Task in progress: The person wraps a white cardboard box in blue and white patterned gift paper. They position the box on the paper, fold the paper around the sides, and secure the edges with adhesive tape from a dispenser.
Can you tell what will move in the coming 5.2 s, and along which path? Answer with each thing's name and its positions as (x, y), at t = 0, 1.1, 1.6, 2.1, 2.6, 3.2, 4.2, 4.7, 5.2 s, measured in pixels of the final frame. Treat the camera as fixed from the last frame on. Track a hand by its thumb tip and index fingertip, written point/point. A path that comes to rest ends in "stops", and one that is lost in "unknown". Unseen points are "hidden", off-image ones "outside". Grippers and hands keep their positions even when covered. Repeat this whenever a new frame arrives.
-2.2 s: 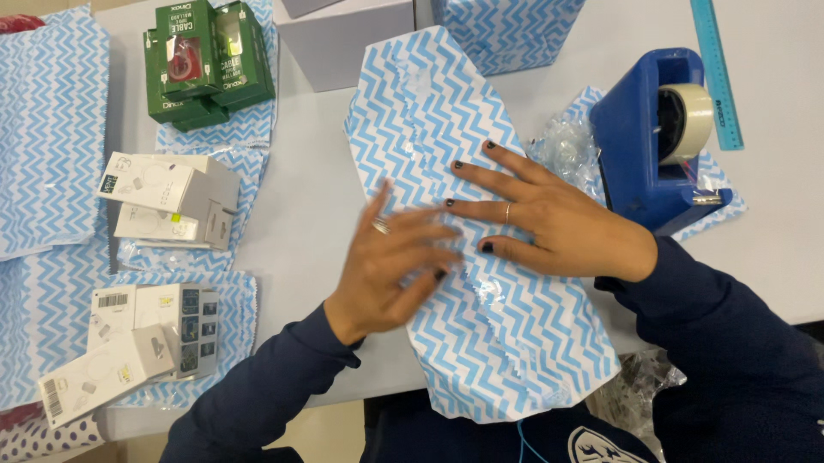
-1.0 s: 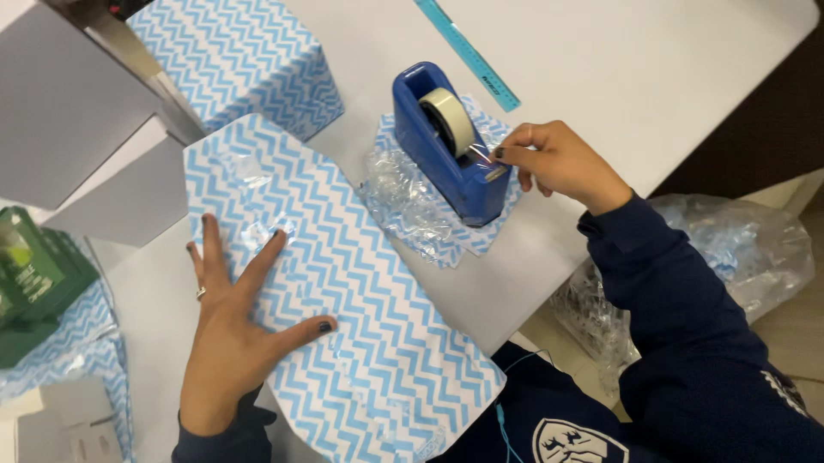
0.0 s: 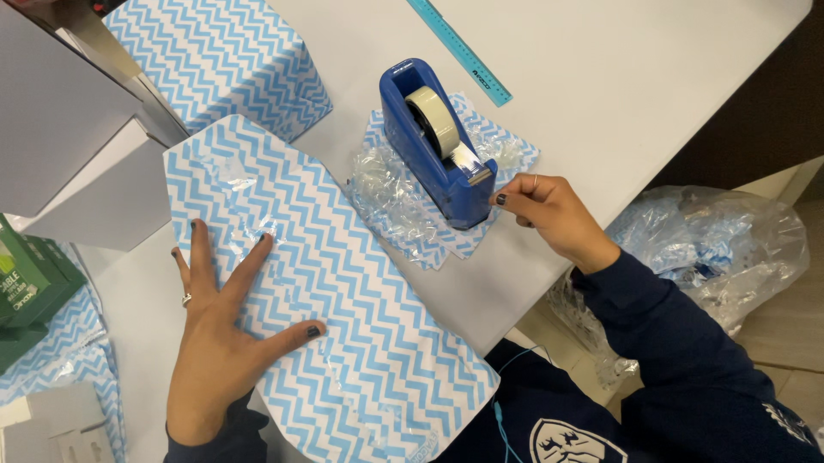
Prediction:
box wrapped in blue zigzag paper: (315, 280) (309, 288) (315, 311) (316, 308) (317, 308) (303, 308) (298, 304) (304, 307) (307, 313)
strip of clear tape: hidden (478, 236) (288, 224) (245, 241) (252, 236) hidden hidden hidden hidden
left hand: (318, 328)/(271, 236) (318, 330)/(268, 239) (305, 312)/(263, 250) (304, 313)/(262, 247) (304, 311)/(264, 245) (301, 305)/(254, 243) (364, 398)/(329, 350) stops
right hand: (499, 195)/(494, 206) (484, 233)/(496, 225) (292, 209)/(305, 209) (255, 224)/(253, 239) (290, 221)/(274, 225) (344, 298)/(302, 246) (481, 158)/(488, 144) (467, 159)/(482, 172) (499, 191)/(524, 205)

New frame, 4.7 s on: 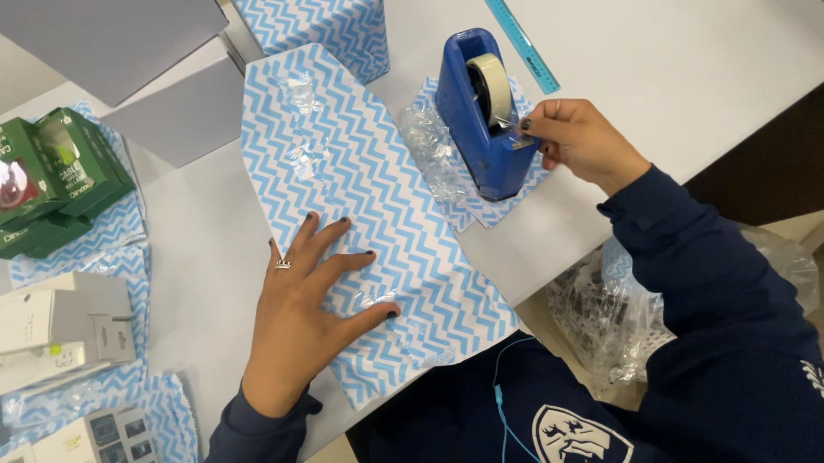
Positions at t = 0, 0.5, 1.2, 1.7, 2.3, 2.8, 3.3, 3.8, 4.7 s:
right hand: (520, 123)/(532, 137) (543, 160)/(566, 174) (532, 173)/(532, 168) (542, 168)/(535, 171) (533, 171)/(534, 171) (538, 171)/(538, 174) (533, 177)/(539, 161) (548, 161)/(576, 153) (532, 175)/(556, 167)

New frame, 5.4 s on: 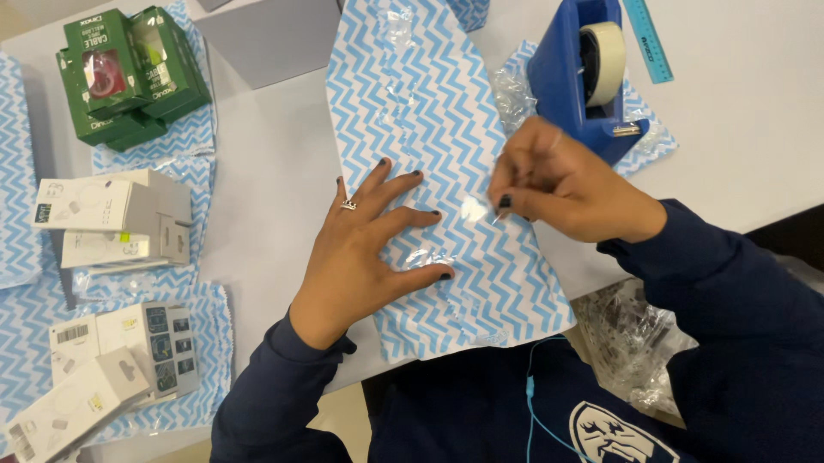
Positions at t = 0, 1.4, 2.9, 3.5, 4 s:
box wrapped in blue zigzag paper: (431, 174) (432, 175) (414, 199) (367, 140) (379, 169)
strip of clear tape: (476, 210) (429, 257) hidden hidden hidden
left hand: (451, 278)/(439, 226) (381, 168)/(361, 111) (303, 91)/(318, 95) (300, 167)/(312, 144) (369, 284)/(225, 165)
right hand: (510, 192)/(525, 177) (473, 148)/(473, 94) (410, 54)/(395, 60) (394, 119)/(386, 83) (415, 248)/(415, 122)

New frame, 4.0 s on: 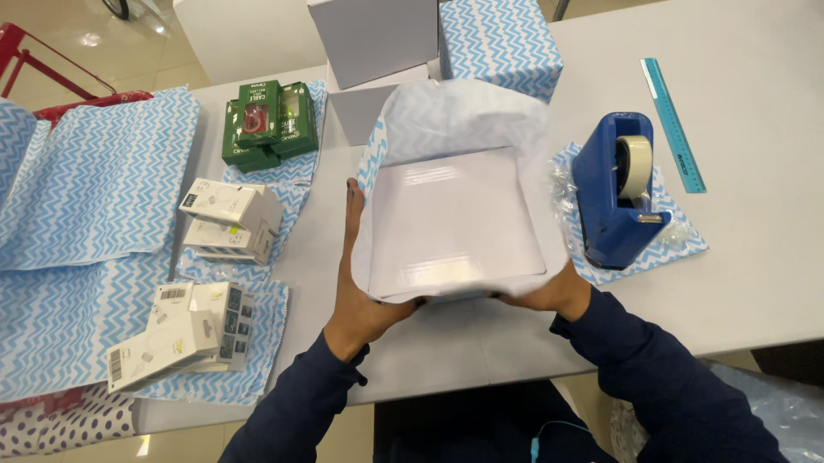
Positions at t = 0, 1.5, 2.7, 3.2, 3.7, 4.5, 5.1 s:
left hand: (435, 299)/(353, 189) (418, 117)/(452, 123) (418, 136)/(425, 116) (433, 104)/(417, 97) (360, 99)/(373, 90) (439, 296)/(406, 219) (446, 280)/(445, 238)
right hand: (475, 282)/(493, 186) (513, 70)/(497, 81) (467, 84)/(457, 88) (480, 89)/(436, 81) (560, 86)/(559, 48) (503, 290)/(489, 219) (499, 274)/(493, 259)

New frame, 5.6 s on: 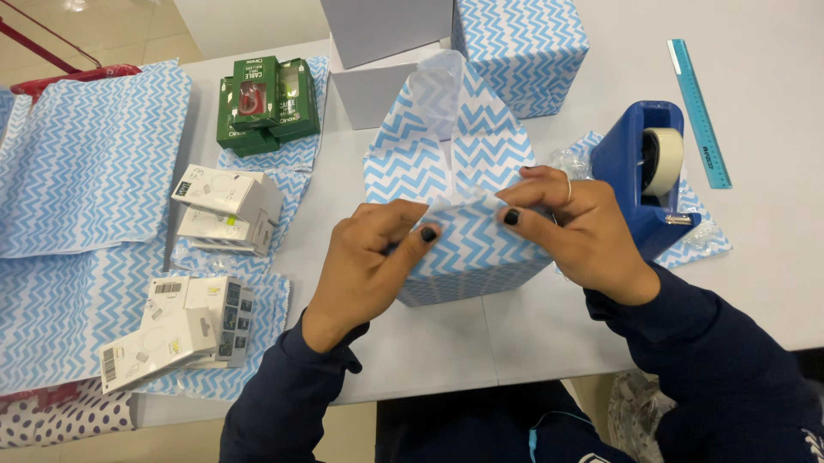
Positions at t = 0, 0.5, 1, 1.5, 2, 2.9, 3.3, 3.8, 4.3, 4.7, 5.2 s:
box wrapped in blue zigzag paper: (457, 206) (476, 241) (482, 284) (487, 291) (485, 287) (471, 272) (469, 265) (465, 243) (461, 225) stops
left hand: (434, 230)/(434, 230) (419, 232)/(421, 192) (449, 232)/(456, 196) (433, 231)/(472, 215) (428, 365)/(475, 297) (436, 273)/(462, 262) (490, 375)/(458, 249) (455, 304)/(480, 234) (468, 284)/(477, 222) (460, 292)/(474, 230) (479, 285)/(474, 231)
right hand: (510, 213)/(499, 216) (500, 206)/(500, 195) (485, 232)/(466, 207) (523, 237)/(461, 198) (569, 299)/(503, 291) (512, 275)/(492, 261) (507, 266)/(472, 243) (539, 242)/(502, 202) (692, 208)/(671, 213) (706, 229)/(716, 245) (679, 252)/(672, 255)

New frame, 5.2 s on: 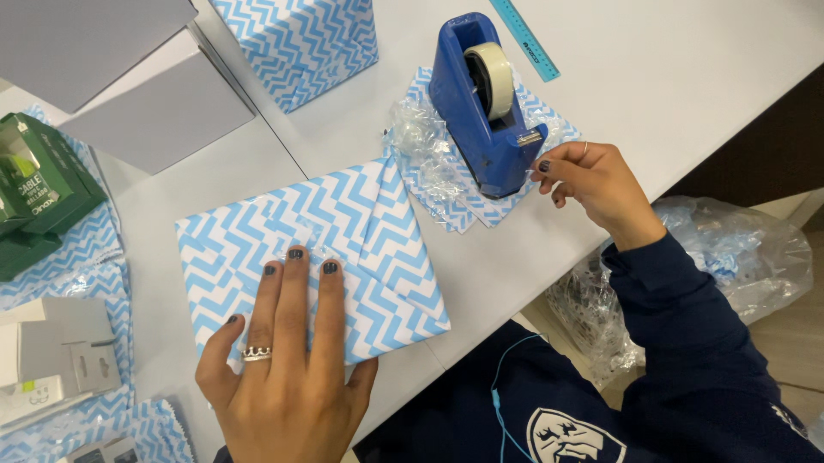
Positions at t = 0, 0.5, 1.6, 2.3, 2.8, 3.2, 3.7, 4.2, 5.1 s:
box wrapped in blue zigzag paper: (312, 268) (312, 268) (303, 287) (307, 282) (329, 258) (314, 266) (303, 280) (284, 334) (339, 336)
strip of clear tape: (532, 172) (536, 175) (278, 272) (286, 258) (312, 233) hidden hidden hidden hidden
left hand: (369, 323)/(331, 270) (360, 320)/(332, 269) (300, 328)/(335, 273) (363, 394)/(313, 298) (250, 305)/(258, 290) (310, 442)/(154, 296) (330, 389)/(284, 343) (330, 412)/(342, 371) (373, 449)/(338, 337)
right hand: (542, 165)/(538, 170) (542, 169)/(561, 129) (315, 246)/(316, 249) (396, 216)/(425, 195) (469, 176)/(399, 200) (469, 234)/(385, 161) (397, 312)/(374, 215) (392, 356)/(358, 348) (439, 378)/(349, 358)

